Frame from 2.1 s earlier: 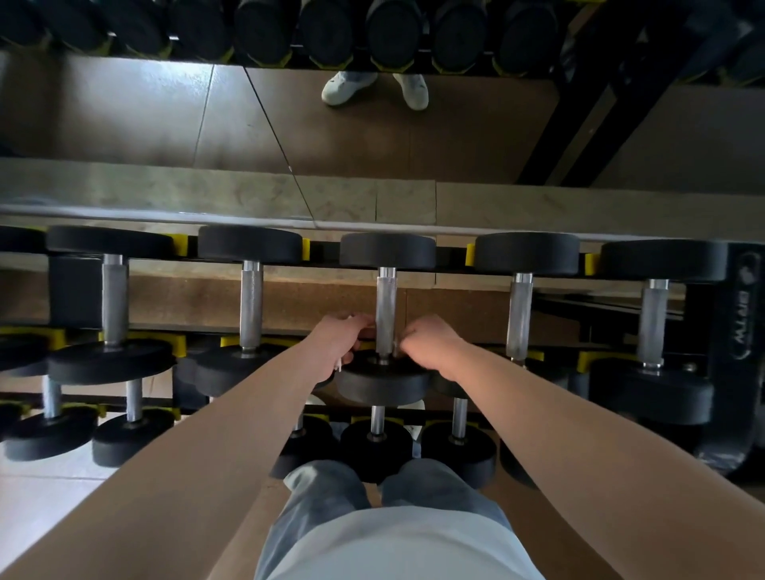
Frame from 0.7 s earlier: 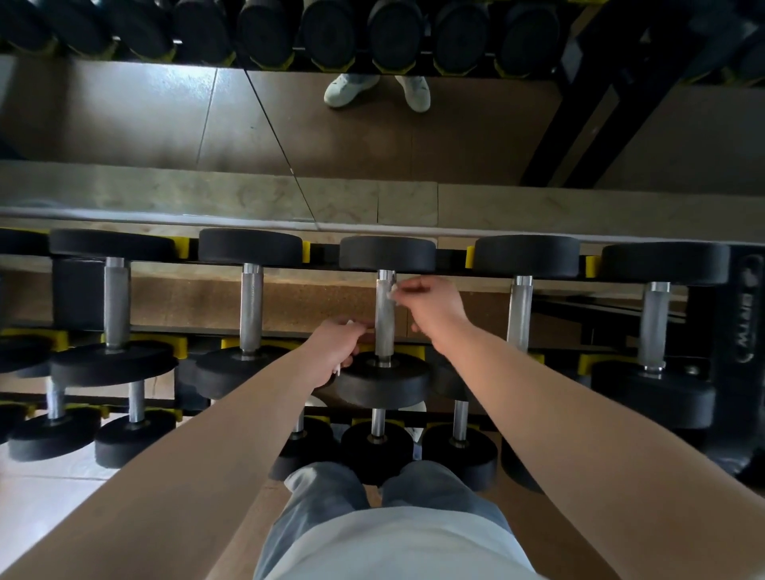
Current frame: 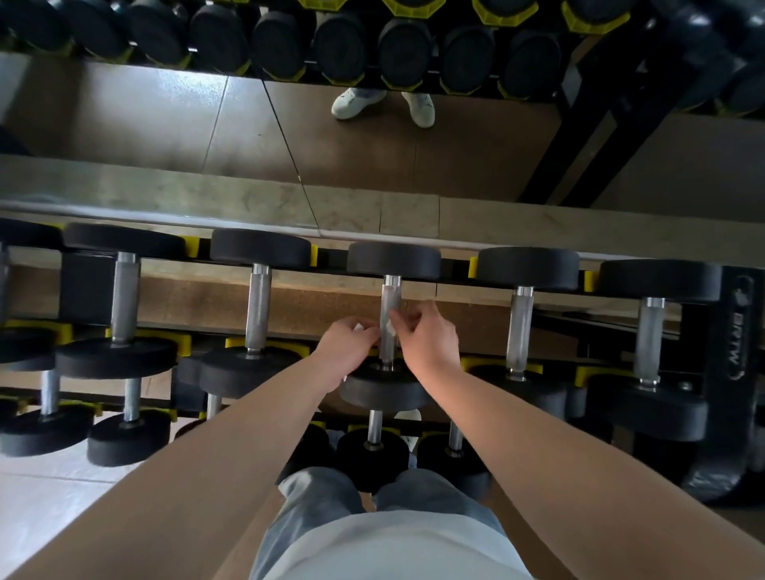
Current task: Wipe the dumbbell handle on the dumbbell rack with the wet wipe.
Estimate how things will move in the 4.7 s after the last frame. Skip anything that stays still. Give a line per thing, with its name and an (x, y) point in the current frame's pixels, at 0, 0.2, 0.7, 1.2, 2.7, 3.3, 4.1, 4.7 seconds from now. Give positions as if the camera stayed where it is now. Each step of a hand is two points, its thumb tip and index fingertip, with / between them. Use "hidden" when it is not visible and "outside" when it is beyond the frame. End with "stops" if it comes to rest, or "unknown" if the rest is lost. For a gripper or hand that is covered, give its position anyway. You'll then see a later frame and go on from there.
small white wet wipe piece: (391, 318) (389, 326) (395, 344) (388, 355) (378, 334) (372, 343) (376, 296) (405, 296)
left hand: (377, 323)/(377, 322) (374, 324)/(378, 325) (373, 326)/(378, 326) (374, 326)/(376, 333) (379, 332)/(372, 333) (376, 349)/(375, 350) (375, 301)/(379, 293) (382, 311)/(396, 301)
right hand: (393, 309)/(405, 316) (392, 313)/(396, 318) (395, 342)/(399, 358) (386, 351)/(394, 368) (411, 325)/(401, 331) (409, 327)/(399, 331) (423, 336)/(417, 338) (422, 341)/(418, 346)

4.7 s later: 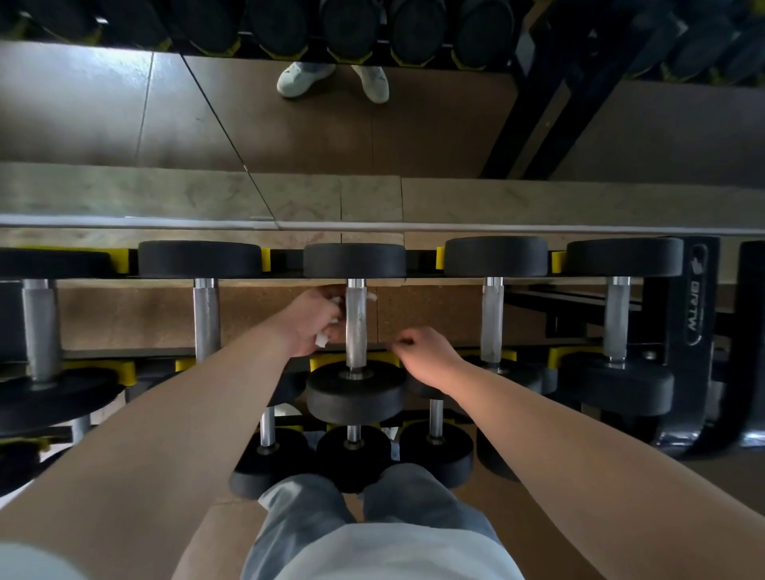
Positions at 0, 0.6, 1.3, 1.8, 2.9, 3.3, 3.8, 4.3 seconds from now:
small white wet wipe piece: (371, 297) hidden hidden (341, 326) (369, 349) (371, 318) (342, 332) (370, 322)
crumpled white wet wipe: (323, 338) (320, 338) (325, 337) (325, 321) (310, 367) (316, 361) (289, 382) (293, 392)
left hand: (347, 316)/(361, 303) (339, 315)/(341, 298) (345, 338)/(345, 348) (344, 330)/(341, 324) (334, 352)/(350, 347) (342, 330)/(355, 324) (340, 339)/(340, 336) (344, 344)/(345, 338)
right hand: (393, 343)/(389, 347) (393, 347)/(387, 352) (387, 354)/(383, 361) (388, 354)/(382, 360) (393, 353)/(386, 362) (394, 346)/(386, 353) (349, 342)/(344, 318) (371, 324)/(362, 326)

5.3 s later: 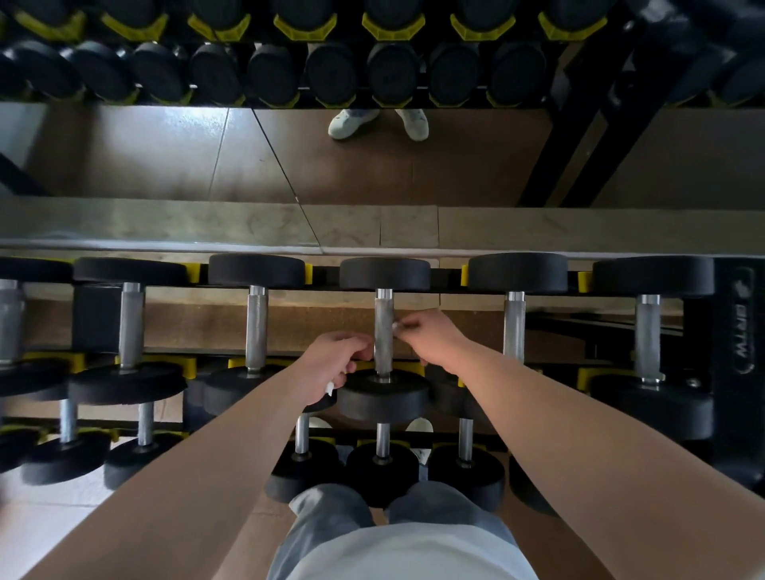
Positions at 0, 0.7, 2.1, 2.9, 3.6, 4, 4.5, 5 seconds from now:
small white wet wipe piece: (396, 326) (423, 379) (553, 342) (524, 324) (526, 307) (527, 341) (525, 365) hidden
crumpled white wet wipe: (330, 386) (378, 372) (517, 358) (469, 399) (467, 402) (467, 398) stops
left hand: (365, 341)/(371, 340) (419, 372)/(419, 367) (560, 347)/(551, 347) (496, 343)/(495, 343) (495, 350)/(499, 358) (500, 342)/(499, 353) stops
right hand: (393, 324)/(392, 322) (416, 384)/(420, 376) (552, 345)/(547, 336) (522, 326)/(517, 326) (537, 305)/(530, 298) (526, 341)/(527, 339) (527, 364)/(532, 381) (533, 365)/(529, 375)

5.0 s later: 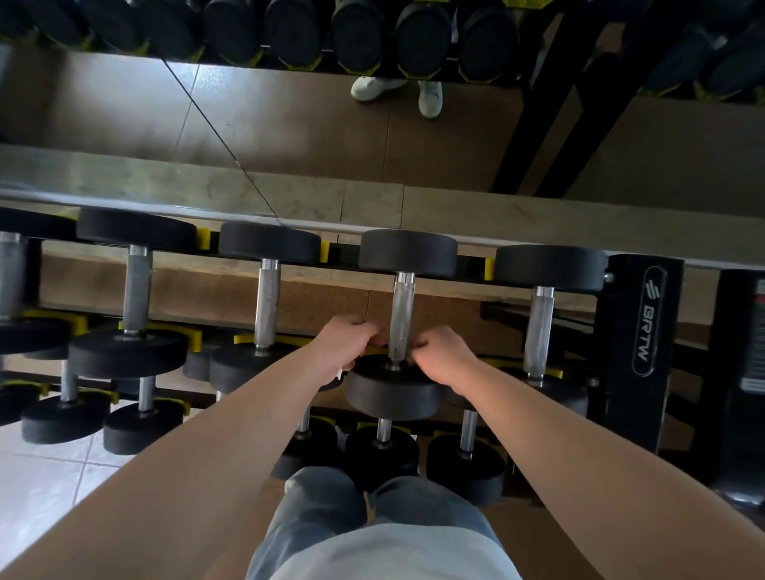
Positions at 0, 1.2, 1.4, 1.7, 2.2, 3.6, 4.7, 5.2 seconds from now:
small white wet wipe piece: hidden hidden (417, 288) hidden hidden (397, 343) stops
crumpled white wet wipe: (339, 373) (343, 314) (347, 319) hidden hidden hidden (372, 343) hidden
left hand: (379, 321)/(382, 330) (364, 313)/(362, 304) (367, 316)/(364, 310) (368, 324)/(373, 327) (375, 325)/(382, 335) (380, 323)/(386, 319) (391, 349)/(397, 346) (399, 346)/(388, 344)
right hand: (416, 351)/(411, 361) (415, 330)/(405, 323) (419, 296)/(410, 289) (414, 335)/(402, 329) (416, 329)/(401, 318) (400, 344)/(398, 340) (417, 336)/(415, 324) (423, 337)/(416, 329)

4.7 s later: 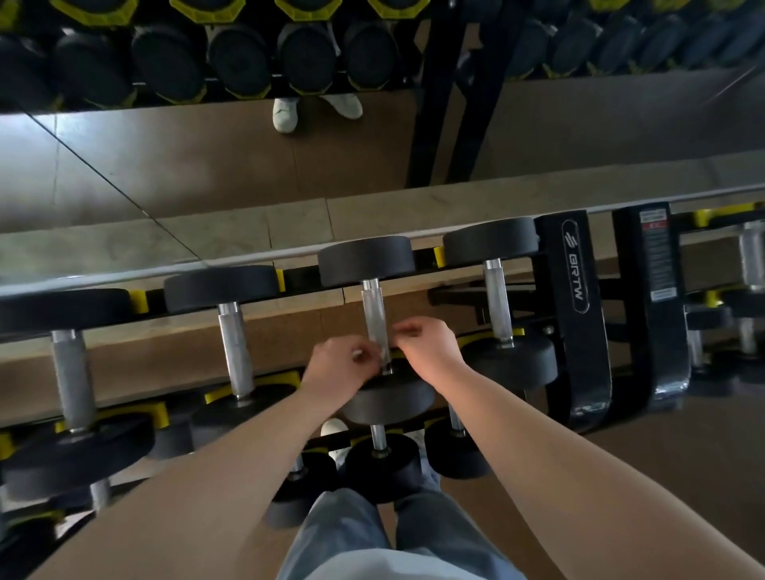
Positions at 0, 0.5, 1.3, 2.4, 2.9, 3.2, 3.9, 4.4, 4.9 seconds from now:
small white wet wipe piece: (375, 352) (377, 348) hidden hidden (391, 323) (385, 308) (389, 327) (358, 335) (394, 299)
crumpled white wet wipe: (357, 355) hidden hidden (348, 296) (355, 318) (350, 309) (353, 320) (345, 324) (338, 330)
left hand: (377, 355)/(382, 351) (383, 350)/(372, 351) (365, 347)/(360, 343) (361, 308)/(371, 304) (365, 326)/(370, 325) (362, 314)/(365, 309) (367, 328)/(372, 326) (352, 338)/(352, 338) (366, 332)/(364, 327)
right hand: (397, 335)/(390, 325) (403, 334)/(393, 329) (395, 333)/(386, 338) (410, 327)/(401, 325) (410, 329)/(399, 327) (410, 329)/(399, 328) (407, 332)/(396, 331) (389, 334)/(380, 331) (396, 302)/(396, 286)

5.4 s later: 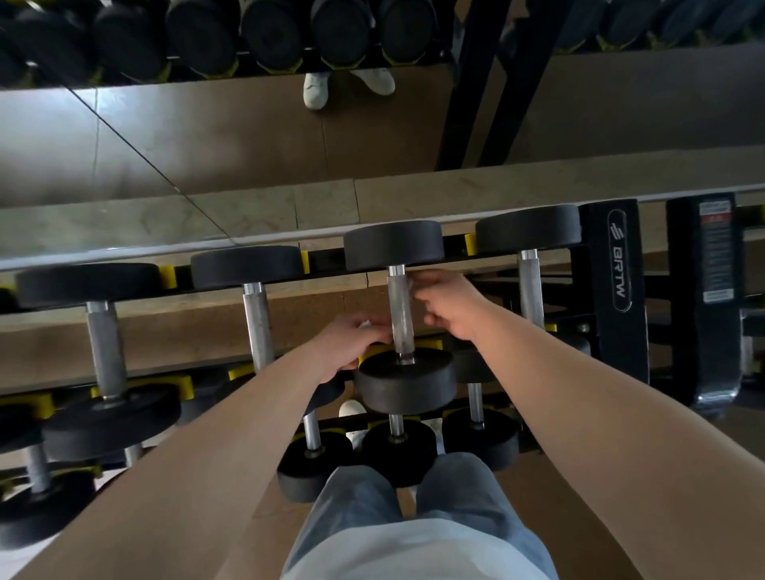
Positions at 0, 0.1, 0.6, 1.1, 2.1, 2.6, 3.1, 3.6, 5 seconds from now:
small white wet wipe piece: (411, 285) (410, 281) (411, 284) (398, 280) (412, 303) (413, 303) (412, 334) (395, 293) (387, 337)
crumpled white wet wipe: (365, 324) (364, 322) (359, 318) (363, 315) (365, 322) (366, 324) (362, 307) (358, 288) hidden
left hand: (394, 328)/(394, 319) (390, 323)/(391, 317) (375, 318)/(378, 321) (385, 316)/(385, 315) (384, 327)/(386, 325) (389, 325)/(390, 325) (378, 314)/(389, 326) (390, 283)/(385, 278) (390, 343)/(391, 341)
right hand: (414, 289)/(407, 277) (412, 288)/(403, 278) (412, 287)/(408, 279) (402, 284)/(401, 273) (414, 302)/(410, 296) (412, 301)/(409, 296) (412, 333)/(410, 325) (414, 304)/(404, 295) (428, 318)/(421, 319)

